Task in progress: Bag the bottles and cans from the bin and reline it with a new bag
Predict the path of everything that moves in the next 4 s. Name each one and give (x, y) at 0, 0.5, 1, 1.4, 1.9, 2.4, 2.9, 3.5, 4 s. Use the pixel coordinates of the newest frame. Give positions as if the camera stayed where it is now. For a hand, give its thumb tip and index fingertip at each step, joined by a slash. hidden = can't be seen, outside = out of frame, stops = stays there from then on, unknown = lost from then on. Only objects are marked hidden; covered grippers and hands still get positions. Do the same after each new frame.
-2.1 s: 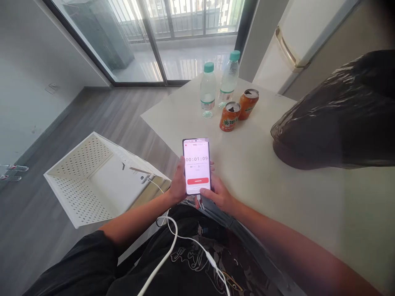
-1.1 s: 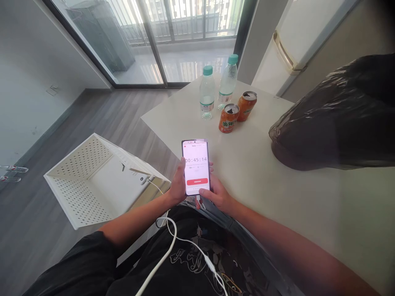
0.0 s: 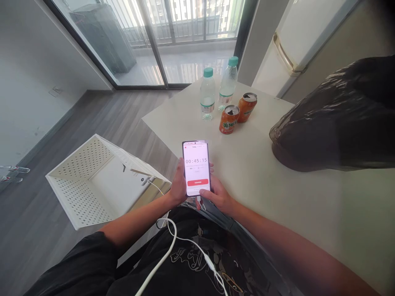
smartphone: (196, 169) (196, 168) (196, 169) (196, 169) (195, 169) (196, 169) (195, 169) (177, 162) (132, 163)
left hand: (182, 156)/(207, 160) (183, 156)/(206, 160) (183, 156)/(208, 160) (183, 157)/(206, 161) (182, 157)/(206, 161) (182, 157)/(205, 161) (182, 156)/(206, 161) (161, 148)/(188, 153) (106, 152)/(137, 148)
right hand: (199, 191)/(194, 183) (199, 191)/(195, 184) (199, 191)/(195, 182) (199, 191)/(195, 183) (198, 191)/(194, 181) (198, 190)/(193, 181) (198, 192)/(193, 182) (199, 191)/(196, 174) (196, 193)/(191, 181)

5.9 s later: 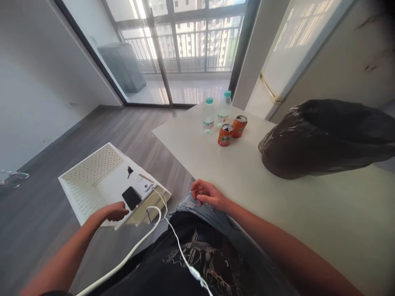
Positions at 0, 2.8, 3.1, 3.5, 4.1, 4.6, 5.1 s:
folded black bag: hidden outside outside (304, 204) outside (391, 229) (389, 234)
right hand: (197, 198)/(193, 191) outside (381, 276)/(391, 269) (320, 219)/(303, 201) outside outside (373, 219)/(373, 214)

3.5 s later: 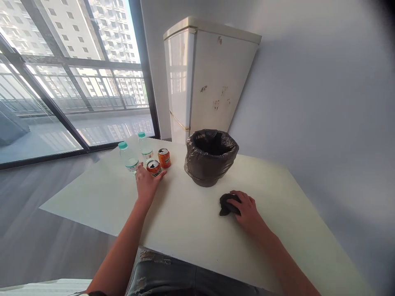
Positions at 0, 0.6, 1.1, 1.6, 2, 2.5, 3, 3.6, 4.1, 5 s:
clear bottle with teal cap: (128, 158) (128, 158) (128, 158) (128, 158) (128, 158) (128, 158) (128, 158) (128, 158) (128, 159) (179, 111)
folded black bag: (230, 204) (269, 195) (262, 194) (264, 196) (256, 193) stops
left hand: (164, 171)/(144, 162) (160, 173)/(147, 163) (165, 173)/(150, 164) (136, 172)/(134, 171) (133, 170)/(127, 170) (138, 168)/(123, 168) (143, 167)/(123, 166) (144, 166)/(122, 166) (147, 163)/(121, 163) (200, 128)/(180, 110)
right hand: (240, 210)/(228, 202) (271, 198)/(278, 191) (263, 192)/(263, 185) (256, 191)/(255, 187) (258, 196)/(251, 188) (255, 193)/(250, 189) stops

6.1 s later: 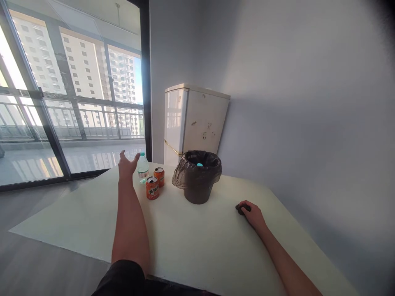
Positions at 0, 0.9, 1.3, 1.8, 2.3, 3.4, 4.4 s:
clear bottle with teal cap: (143, 168) (168, 132) (194, 153) hidden hidden hidden hidden
orange soda can: (152, 188) (152, 188) (152, 188) (153, 188) (153, 189) (196, 163) hidden
left hand: (141, 155)/(125, 151) (169, 133)/(159, 126) (198, 157)/(193, 145) (179, 154)/(177, 152) (158, 184)/(155, 178) (197, 163)/(200, 157) unknown
right hand: (243, 208)/(239, 206) (245, 206)/(242, 198) (249, 210)/(247, 209) (248, 204)/(250, 203) (249, 207)/(249, 204) (248, 209)/(247, 207) (247, 210)/(246, 208)

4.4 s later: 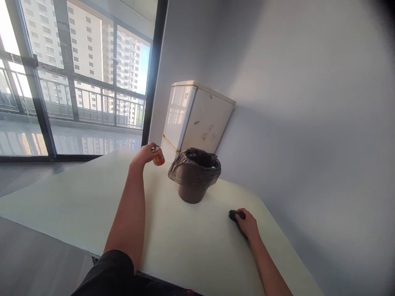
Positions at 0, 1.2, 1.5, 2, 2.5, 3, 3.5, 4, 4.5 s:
black bin liner: (196, 168) (198, 167) (196, 168) (195, 164) (197, 159) (215, 156) (210, 167) (211, 173) (218, 173)
dark plastic waste bin: (193, 186) (193, 186) (193, 186) (193, 186) (193, 186) (193, 186) (193, 203) (192, 205) (190, 207)
right hand: (238, 215)/(237, 213) (236, 214)/(236, 214) (243, 205)/(242, 210) (229, 168)/(223, 173) (220, 160)/(224, 165) (266, 153)/(265, 161) (264, 156)/(265, 165) (263, 152)/(254, 161) (256, 169)/(257, 155)

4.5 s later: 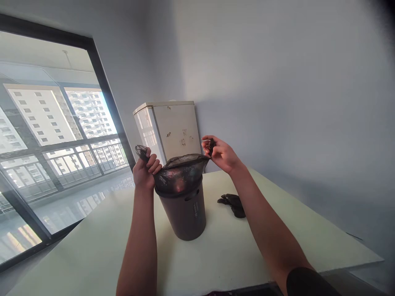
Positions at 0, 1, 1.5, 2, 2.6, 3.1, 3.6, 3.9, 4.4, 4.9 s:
black bin liner: (180, 173) (177, 178) (176, 177) (178, 178) (177, 179) (175, 179) (174, 177) (173, 177) (177, 176) (178, 177)
left hand: (148, 151)/(148, 157) (181, 162)/(180, 164) (182, 164)/(184, 163) (175, 162)/(172, 172) (175, 165)/(169, 175) (170, 164)/(164, 173) (164, 151)/(162, 162) (158, 156)/(159, 159) (178, 163)/(180, 162) (182, 161)/(184, 160)
right hand: (212, 152)/(207, 141) (184, 158)/(185, 160) (180, 171)/(188, 160) (188, 170)/(185, 169) (180, 171)/(175, 169) (177, 172)/(173, 169) (178, 166)/(182, 160) (185, 155)/(191, 152) (179, 159)/(183, 159) (176, 165)/(187, 158)

